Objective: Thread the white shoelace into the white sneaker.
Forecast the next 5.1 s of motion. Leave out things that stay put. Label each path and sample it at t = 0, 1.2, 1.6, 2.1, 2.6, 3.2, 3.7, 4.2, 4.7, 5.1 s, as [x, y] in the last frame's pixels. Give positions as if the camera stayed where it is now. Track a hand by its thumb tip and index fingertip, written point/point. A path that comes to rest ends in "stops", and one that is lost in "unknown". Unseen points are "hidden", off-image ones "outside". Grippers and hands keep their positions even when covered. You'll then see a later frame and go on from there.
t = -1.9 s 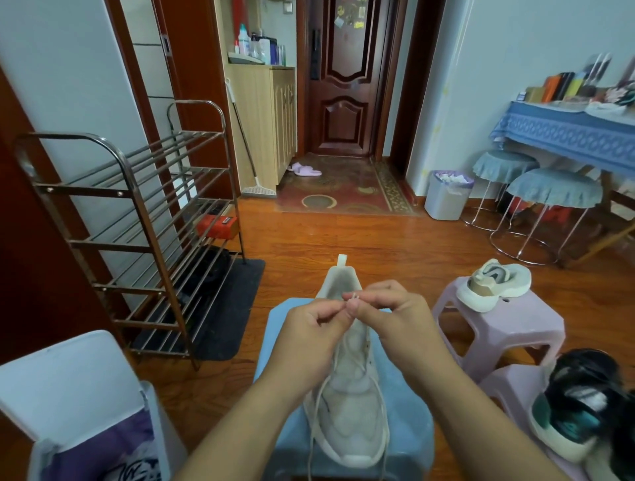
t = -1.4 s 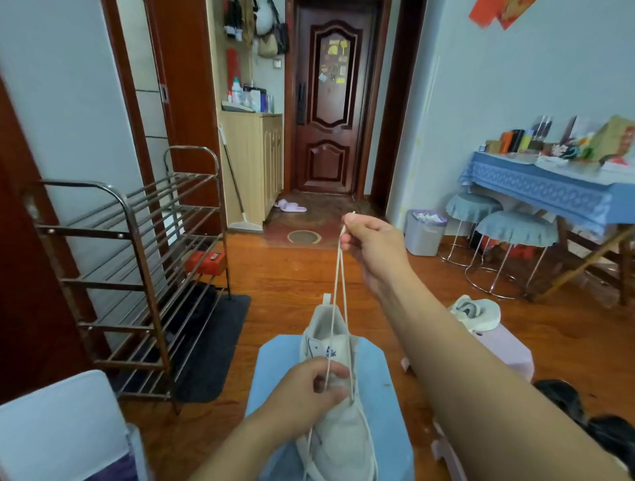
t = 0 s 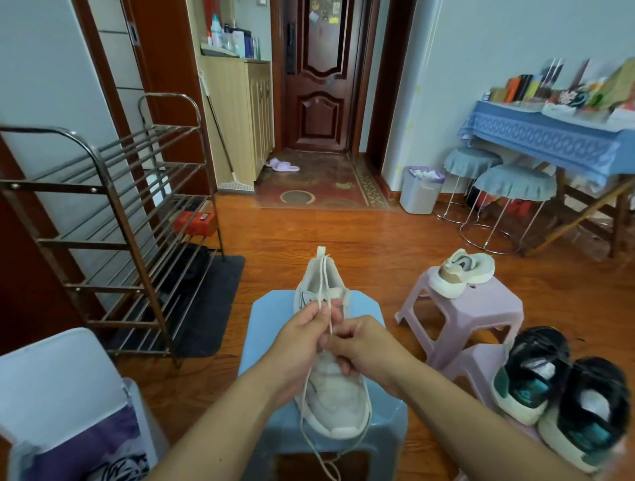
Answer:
white shoelace: [326, 312] [326, 338] [324, 358] [332, 326] [345, 248] [333, 235] [339, 217] [354, 177] [406, 143] outside
white sneaker with blue logo: [330, 357] [330, 357] [330, 357] [324, 360] [331, 347] [329, 348] [347, 367] stops
left hand: [331, 306]/[343, 319] [319, 413]/[314, 414] outside/[312, 480] [351, 436]/[360, 392] [328, 417]/[348, 390] [331, 410]/[351, 400] [356, 282]/[340, 258] [378, 117]/[368, 146] outside unknown
right hand: [321, 338]/[326, 351] [322, 264]/[314, 271] [321, 269]/[316, 278] [326, 264]/[318, 273] [356, 164]/[348, 167] [338, 145]/[328, 150] [333, 124]/[321, 140] [348, 6]/[340, 42] outside unknown

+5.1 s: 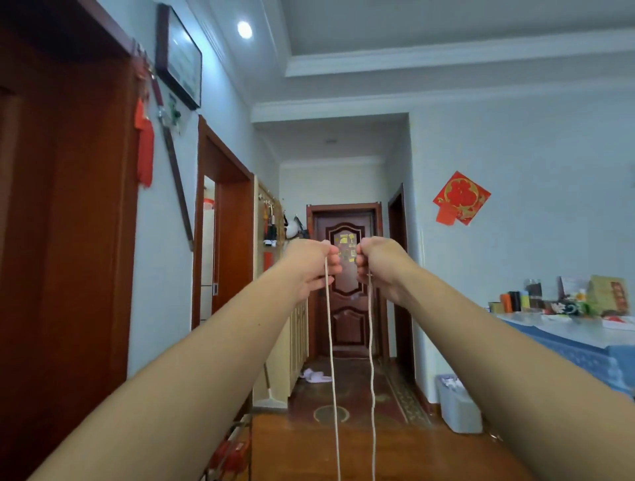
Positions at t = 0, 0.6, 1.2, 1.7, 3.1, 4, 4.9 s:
white shoelace: [371, 367] outside outside outside outside outside outside
left hand: [328, 244]/[341, 251] outside outside outside outside outside outside
right hand: [365, 248]/[356, 252] outside outside outside outside outside outside

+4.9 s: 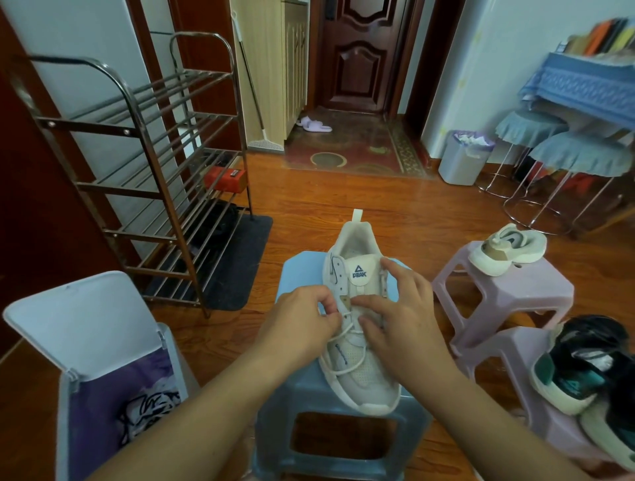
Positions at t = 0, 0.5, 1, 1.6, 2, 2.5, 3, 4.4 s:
white shoelace: [344, 337] [343, 335] [341, 333] [359, 315] [348, 330] [353, 317] [346, 330] [384, 327]
left hand: [339, 313]/[335, 318] [334, 317]/[332, 325] [341, 312]/[344, 307] [309, 306]/[355, 292] [310, 318]/[353, 294] [321, 322]/[340, 299] [353, 336]/[331, 336] [381, 304]/[388, 298]
right hand: [364, 319]/[353, 303] [355, 318]/[346, 304] [347, 318]/[341, 315] [475, 264]/[467, 267] [366, 304]/[370, 306] [405, 293]/[398, 281] [353, 309]/[358, 306] [389, 303]/[393, 314]

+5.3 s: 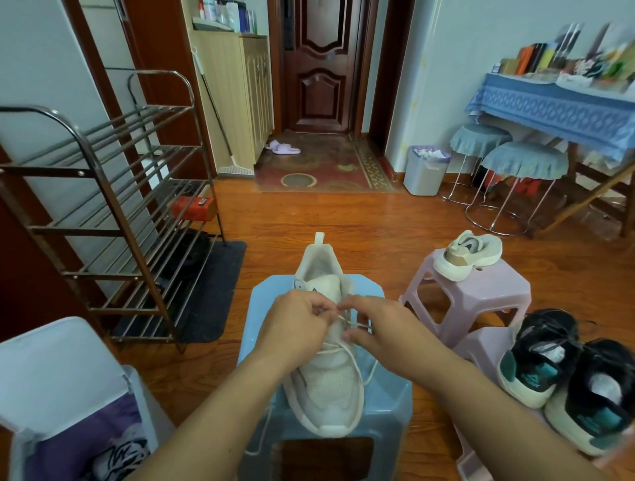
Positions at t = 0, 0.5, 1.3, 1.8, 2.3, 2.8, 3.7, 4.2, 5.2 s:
white shoelace: [341, 342] [308, 333] [302, 319] [318, 302] [340, 322] [369, 367] [328, 344] [330, 339] [281, 301]
left hand: [333, 310]/[342, 315] [230, 277]/[228, 270] [233, 308]/[226, 319] [328, 342]/[341, 343] [338, 360]/[352, 367] [352, 393]/[368, 395] [312, 307]/[318, 304] [313, 304]/[314, 308] [99, 281]/[104, 260]
right hand: [342, 331]/[333, 305] [349, 313]/[336, 310] [349, 302]/[351, 323] [329, 286]/[303, 302] [338, 301]/[331, 338] [441, 265]/[428, 266] [333, 311]/[339, 319] [332, 314]/[332, 320] [343, 302]/[332, 294]

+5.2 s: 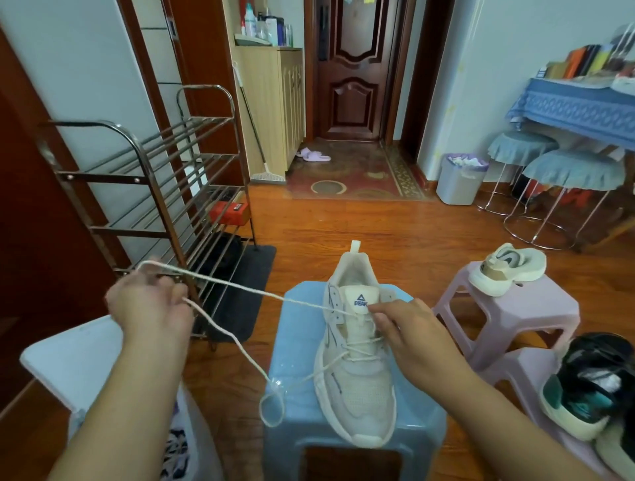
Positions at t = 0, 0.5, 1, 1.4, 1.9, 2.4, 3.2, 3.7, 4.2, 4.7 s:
white shoelace: [313, 307] [312, 346] [335, 351] [335, 348] [339, 348] [344, 340] [350, 337] [385, 334] [371, 336] [392, 360]
white sneaker with blue logo: [357, 347] [351, 350] [351, 351] [352, 352] [352, 351] [353, 349] [356, 349] [389, 337] [355, 361] [356, 369]
left hand: [150, 279]/[155, 260] [252, 282]/[254, 280] [324, 314]/[325, 325] [328, 318]/[331, 322] [334, 317]/[334, 320] [314, 303]/[341, 295] [313, 312]/[342, 291] [353, 310]/[354, 274] [346, 308]/[341, 278] [375, 312]/[382, 305]
right hand: [376, 312]/[364, 303] [376, 319]/[363, 307] [345, 312]/[337, 310] [338, 315]/[331, 316] [335, 313]/[333, 322] [371, 283]/[366, 290] [378, 294]/[390, 306] [410, 296]/[409, 313] [429, 331]/[429, 331] [415, 324]/[403, 324]

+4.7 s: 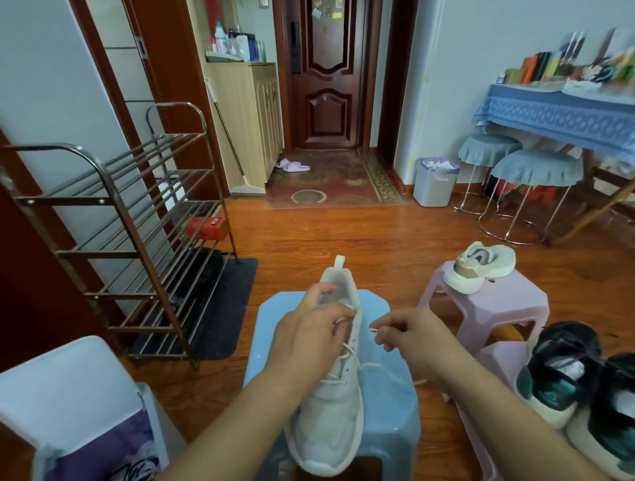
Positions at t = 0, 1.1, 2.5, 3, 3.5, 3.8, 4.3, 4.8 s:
white shoelace: [362, 365] [341, 359] [308, 353] [323, 341] [320, 357] [315, 362] stops
white sneaker with blue logo: [327, 377] [328, 372] [323, 370] [321, 363] [321, 370] stops
left hand: [343, 319]/[350, 312] [348, 326]/[354, 319] [253, 279]/[251, 268] [315, 284]/[307, 290] [304, 316]/[299, 316] [299, 319]/[299, 317] [298, 317]/[298, 316] [301, 308]/[309, 312]
right hand: [382, 328]/[371, 329] [359, 329]/[360, 337] [344, 292]/[337, 278] [354, 253]/[343, 252] [325, 298]/[315, 297] [313, 300]/[307, 303] [321, 305]/[310, 301] [321, 299]/[315, 299]

